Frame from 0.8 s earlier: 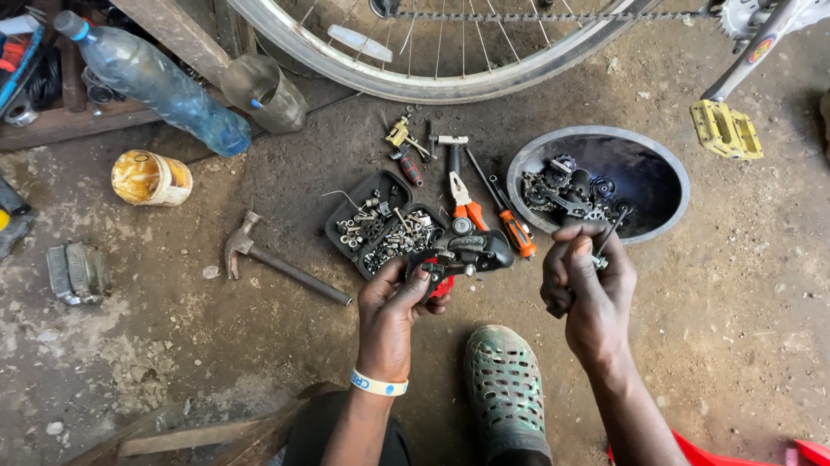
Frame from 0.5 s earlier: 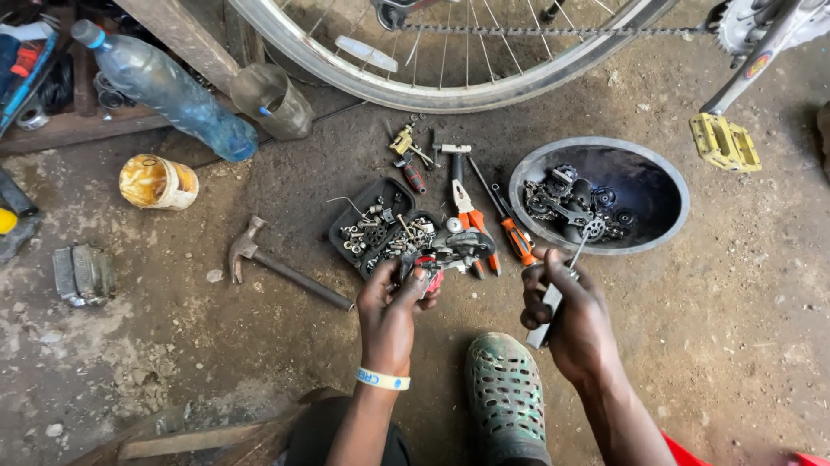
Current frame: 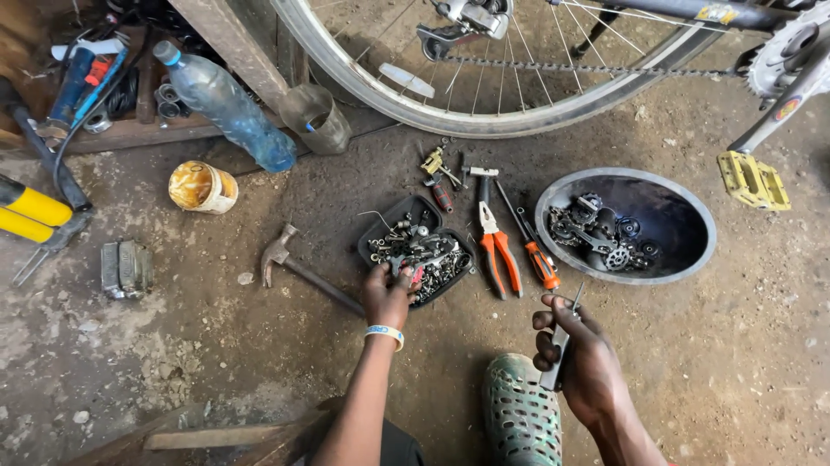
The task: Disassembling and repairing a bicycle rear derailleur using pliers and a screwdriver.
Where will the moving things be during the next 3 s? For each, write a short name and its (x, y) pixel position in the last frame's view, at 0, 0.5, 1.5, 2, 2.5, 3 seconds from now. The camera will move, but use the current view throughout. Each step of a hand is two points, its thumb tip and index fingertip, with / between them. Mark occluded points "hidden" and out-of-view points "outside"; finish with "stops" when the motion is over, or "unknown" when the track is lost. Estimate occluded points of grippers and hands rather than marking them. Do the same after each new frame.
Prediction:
black rear derailleur with red pulley: (418, 255) (464, 240) stops
silver folding hex key multi-tool: (558, 347) (554, 342) (622, 153) (631, 99) (674, 144) (634, 134)
left hand: (407, 270)/(405, 267) (460, 276)/(435, 259) (555, 94)/(563, 102) (569, 53)/(589, 63) (670, 122)/(674, 116) (638, 100)/(642, 90)
right hand: (559, 306)/(547, 298) (551, 316)/(543, 291) (651, 125)/(653, 97) (717, 89)/(710, 44) (749, 79)/(733, 81) (668, 80)/(670, 77)

